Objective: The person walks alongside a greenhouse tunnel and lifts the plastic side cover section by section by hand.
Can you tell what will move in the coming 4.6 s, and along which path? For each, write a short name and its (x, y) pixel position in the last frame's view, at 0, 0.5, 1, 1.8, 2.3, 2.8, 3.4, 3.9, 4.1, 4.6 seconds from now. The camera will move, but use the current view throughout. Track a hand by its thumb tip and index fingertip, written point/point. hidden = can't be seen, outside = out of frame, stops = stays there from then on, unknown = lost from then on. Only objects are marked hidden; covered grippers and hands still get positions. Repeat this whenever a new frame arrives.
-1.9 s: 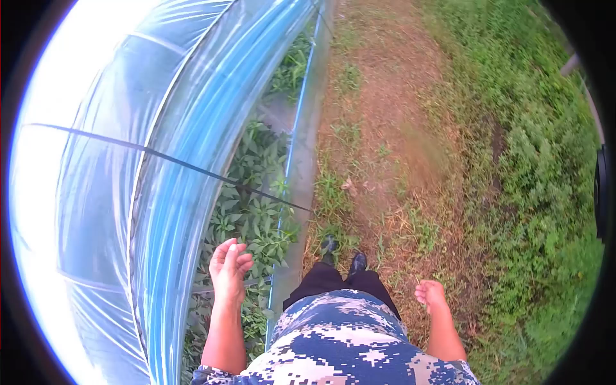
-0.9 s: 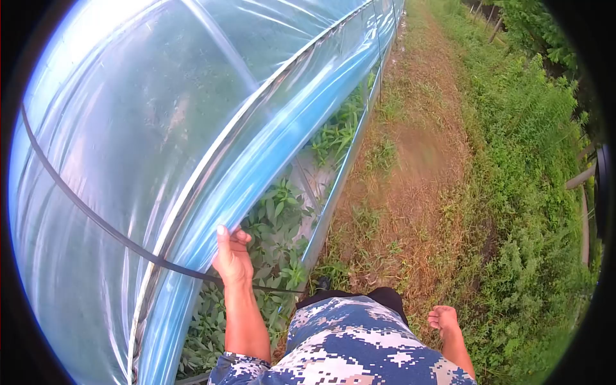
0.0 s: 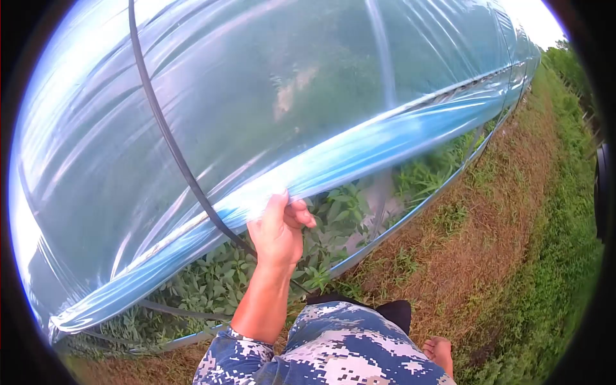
blue translucent plastic side cover: (279, 185) (264, 175) (243, 195) (240, 200) (232, 161) (418, 86) stops
black tie-down strap: (188, 173) (188, 173) (188, 173) (195, 192) (192, 179) (185, 228) hidden hidden hidden hidden
left hand: (280, 189)/(287, 190) (276, 178)/(290, 186) (284, 195)/(298, 197) (260, 283)/(247, 283) (254, 258)/(238, 248) (328, 295)/(318, 286) (461, 257)/(456, 248) (427, 259)/(425, 262) (489, 209)/(484, 210) (505, 176)/(501, 178)
right hand: (434, 338)/(431, 338) (444, 321)/(440, 323) (299, 162)/(284, 180) (287, 139)/(287, 147) (263, 105)/(267, 123) (447, 363)/(443, 363) (462, 371)/(458, 371) (526, 301)/(524, 302) (542, 281)/(539, 282) (540, 253)/(538, 255)

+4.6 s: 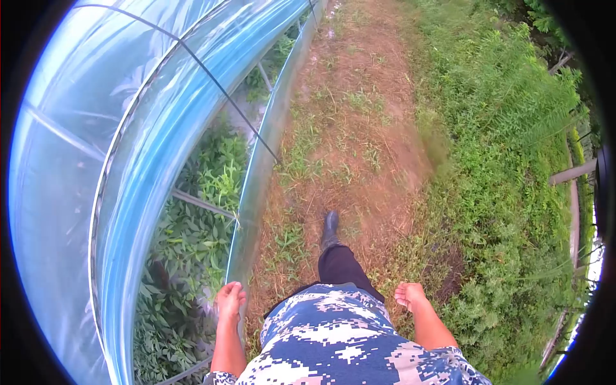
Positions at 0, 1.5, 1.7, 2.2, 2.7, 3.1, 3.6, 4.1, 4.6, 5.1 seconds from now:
blue translucent plastic side cover: (144, 183) (210, 51) (201, 36) (180, 14) outside stops
left hand: (238, 284)/(238, 284) (215, 51)/(213, 54) (202, 30)/(199, 32) (172, 8)/(172, 9) outside (285, 9)/(280, 11) (293, 1)/(290, 3) outside outside outside
right hand: (402, 284)/(399, 289) (382, 86)/(380, 90) (378, 85)/(376, 90) (354, 73)/(354, 77) (370, 79)/(368, 82) (371, 59)/(369, 62) (360, 26)/(359, 29) (364, 34)/(363, 35) (367, 13)/(366, 14) outside

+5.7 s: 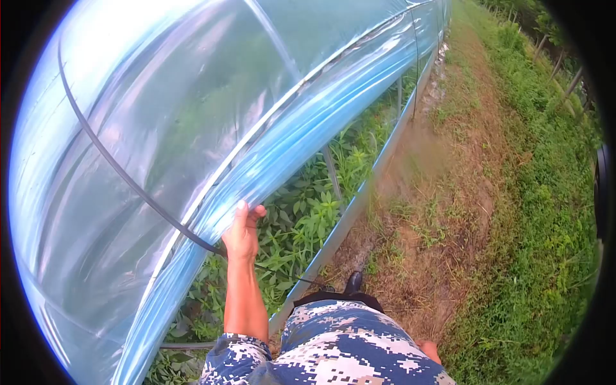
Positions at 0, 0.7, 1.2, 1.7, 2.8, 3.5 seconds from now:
blue translucent plastic side cover: (241, 188) (245, 110) (379, 56) (379, 56) (379, 56) (417, 32)
left hand: (241, 203)/(241, 193) (177, 141)/(182, 141) (392, 96)/(376, 86) (422, 58)/(418, 55) (431, 48)/(426, 51) (417, 32)/(417, 35)
right hand: (423, 339)/(419, 340) (456, 291)/(452, 293) (467, 181)/(463, 184) (471, 192)/(468, 194) (492, 112)/(490, 113) (486, 89)/(485, 91)

